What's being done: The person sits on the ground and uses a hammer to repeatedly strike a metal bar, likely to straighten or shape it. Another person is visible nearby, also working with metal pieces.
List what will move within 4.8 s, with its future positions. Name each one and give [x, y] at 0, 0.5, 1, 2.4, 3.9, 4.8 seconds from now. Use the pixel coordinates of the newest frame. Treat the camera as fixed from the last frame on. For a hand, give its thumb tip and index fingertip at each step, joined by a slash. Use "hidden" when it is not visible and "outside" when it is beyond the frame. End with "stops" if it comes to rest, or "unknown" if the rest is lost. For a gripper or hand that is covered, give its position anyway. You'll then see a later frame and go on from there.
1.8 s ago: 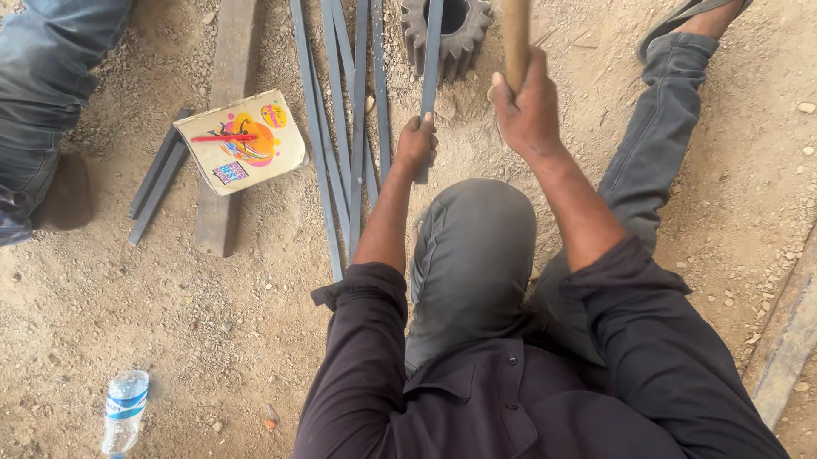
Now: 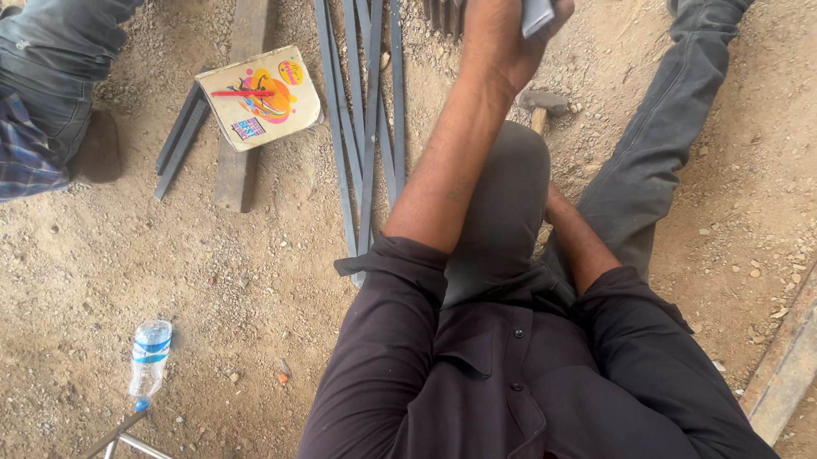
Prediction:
wooden-handled hammer: [539, 121] [540, 122] [539, 123] outside [548, 139] [548, 139]
flat grey metal bar: [536, 15] hidden hidden [429, 81] [499, 31] outside
right hand: [516, 174]/[509, 174] [513, 176]/[509, 178] [506, 183]/[503, 177] [503, 53]/[519, 30] [565, 183]/[574, 146] [655, 9]/outside

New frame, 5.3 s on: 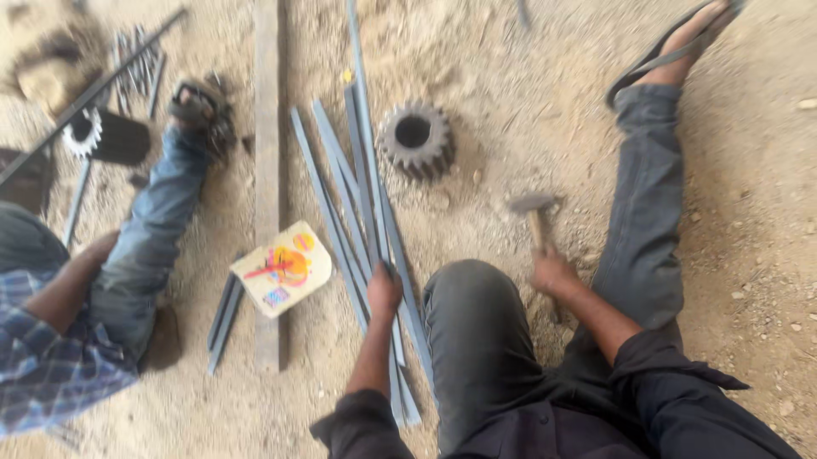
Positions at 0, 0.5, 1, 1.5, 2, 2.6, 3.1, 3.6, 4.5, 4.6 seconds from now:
wooden-handled hammer: [539, 236] [538, 239] [534, 218] [540, 239] [537, 239] [526, 220] [480, 162] [478, 195] hidden hidden
flat grey metal bar: [366, 128] [393, 158] [403, 205] [440, 239] [474, 244] [414, 231] [409, 197] [409, 215] [483, 266] [484, 269]
left hand: [390, 271]/[384, 268] [406, 269]/[400, 271] [421, 279]/[435, 288] [418, 223]/[450, 223] [433, 208]/[456, 214] [427, 300]/[437, 305] [421, 321]/[431, 326] [419, 324]/[428, 330] [441, 228]/[468, 240] [443, 232]/[471, 230]
right hand: [534, 271]/[538, 247] [537, 293]/[538, 278] [525, 293]/[525, 269] [531, 293]/[538, 269] [523, 301]/[529, 270] [520, 281]/[514, 265] [471, 212]/[476, 186] [486, 272]/[491, 257] [509, 278]/[509, 262] [510, 279]/[509, 263]

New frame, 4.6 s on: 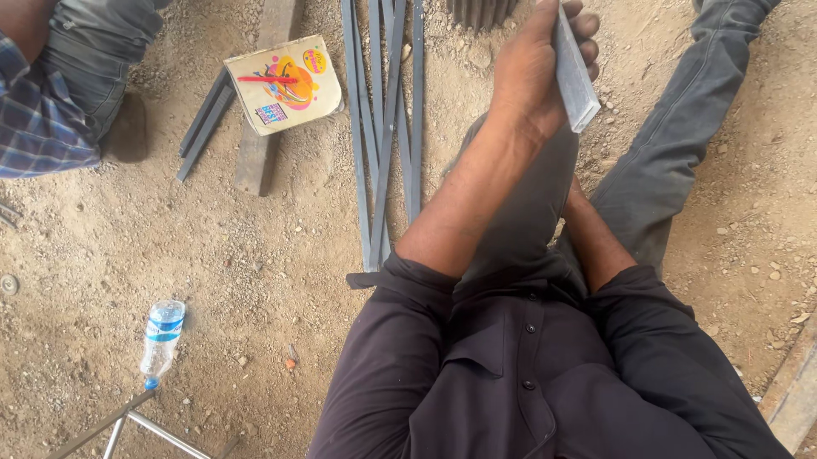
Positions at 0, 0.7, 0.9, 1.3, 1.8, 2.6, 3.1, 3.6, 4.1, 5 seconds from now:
wooden-handled hammer: hidden hidden hidden hidden [565, 130] [572, 106] [575, 63] [578, 16] [581, 107] [567, 147]
flat grey metal bar: [571, 61] outside outside [559, 35] [572, 47] [440, 105] [431, 96] [459, 80] [496, 34] [571, 19]
left hand: outside/[576, 6] outside outside outside outside [422, 232]/[410, 237] [398, 232]/[397, 251] [417, 227]/[415, 239] [473, 82]/[505, 111] outside/[585, 16]
right hand: [535, 147]/[537, 134] [520, 132]/[518, 118] [517, 131]/[514, 115] [543, 148]/[530, 140] [545, 153]/[531, 157] [554, 151]/[559, 151] outside [552, 93]/[564, 79] [543, 162]/[550, 165] [533, 169]/[540, 177]

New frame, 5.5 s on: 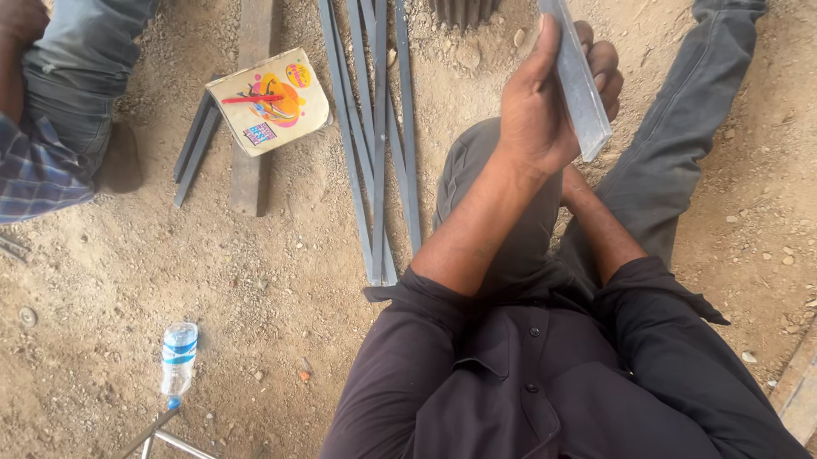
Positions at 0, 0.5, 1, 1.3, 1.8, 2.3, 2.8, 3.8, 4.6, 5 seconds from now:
wooden-handled hammer: [565, 149] [565, 153] [569, 130] [572, 120] [574, 110] outside [555, 48] [566, 159] [558, 203] [556, 200]
flat grey metal bar: [571, 66] [578, 78] [571, 79] [482, 66] [429, 112] [421, 95] [428, 95] [564, 90] [582, 90] [590, 90]
left hand: [540, 20]/[580, 51] [548, 7]/[587, 4] [556, 5]/[566, 23] [490, 97]/[473, 67] [389, 302]/[376, 275] [373, 326]/[359, 302] [390, 312]/[376, 290] [530, 32]/[560, 72] [557, 21]/[574, 32] [566, 21]/[577, 41]
right hand: [527, 169]/[534, 163] [532, 179]/[540, 177] [534, 172]/[542, 182] [539, 170]/[547, 175] [559, 154]/[567, 155] outside [543, 110]/[551, 104] [530, 170]/[550, 146] [534, 161]/[539, 141] [535, 162]/[546, 149]

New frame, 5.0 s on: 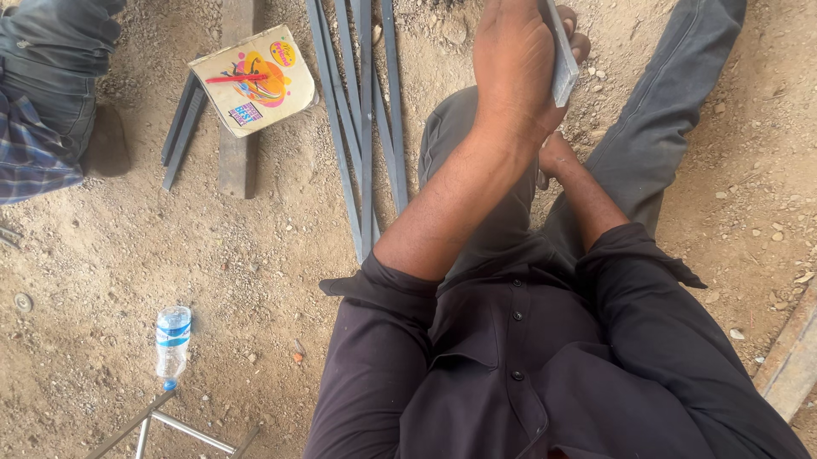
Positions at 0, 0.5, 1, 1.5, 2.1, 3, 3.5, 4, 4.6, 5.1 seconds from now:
wooden-handled hammer: [544, 179] [550, 83] [547, 105] [557, 106] [550, 127] [555, 126] [551, 126] [559, 113] [549, 128] [560, 96]
flat grey metal bar: [560, 48] [435, 41] outside outside outside stops
flat grey metal bar: [366, 102] [366, 102] [366, 102] [366, 102] [353, 64] [371, 86] [432, 21] [432, 55] [460, 47] [443, 43]
left hand: outside [428, 158]/[403, 121] [376, 97]/[366, 78] [500, 72]/[496, 64] [373, 190]/[362, 183] [378, 202]/[385, 217] [420, 104]/[416, 116] [415, 129]/[421, 142] outside [458, 16]/[478, 40]
right hand: [522, 140]/[534, 127] [524, 139]/[535, 145] [530, 151]/[546, 146] [548, 141]/[547, 148] [536, 160]/[537, 172] [535, 149]/[533, 160] [537, 151]/[533, 160] [531, 160]/[532, 170] [538, 158]/[537, 164] [532, 149]/[524, 153]

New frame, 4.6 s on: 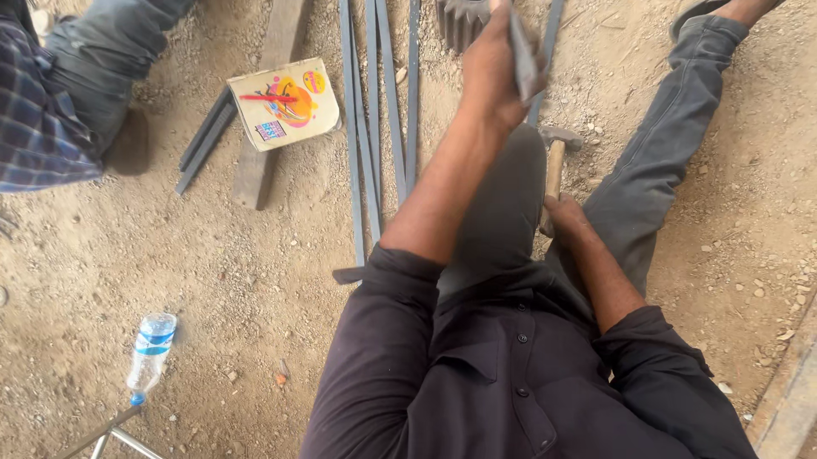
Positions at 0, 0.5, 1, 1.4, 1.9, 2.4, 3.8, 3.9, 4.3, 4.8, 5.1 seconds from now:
wooden-handled hammer: [554, 170] [567, 141] [561, 161] [594, 24] [493, 5] outside [569, 137] [570, 141] [571, 131] [580, 120] [624, 2]
flat grey metal bar: [521, 51] [499, 63] [439, 90] [420, 120] [424, 117] [423, 111] outside outside [534, 11] [466, 41] outside
left hand: [499, 4]/[520, 31] [490, 55]/[504, 78] [404, 214]/[406, 228] [377, 282]/[380, 296] [372, 298]/[375, 307] [364, 310]/[368, 324] outside/[595, 25] outside/[601, 18] [523, 54]/[541, 39] [453, 128]/[447, 125] [461, 57]/[456, 59]
right hand: [543, 196]/[541, 202] [539, 186]/[530, 189] [546, 195]/[546, 195] [559, 69]/[579, 40] [496, 50]/[511, 23] [500, 31]/[516, 3] [541, 176]/[559, 177] [541, 175]/[560, 177] [542, 168]/[549, 171] [561, 161]/[562, 166] [585, 99]/[593, 93]

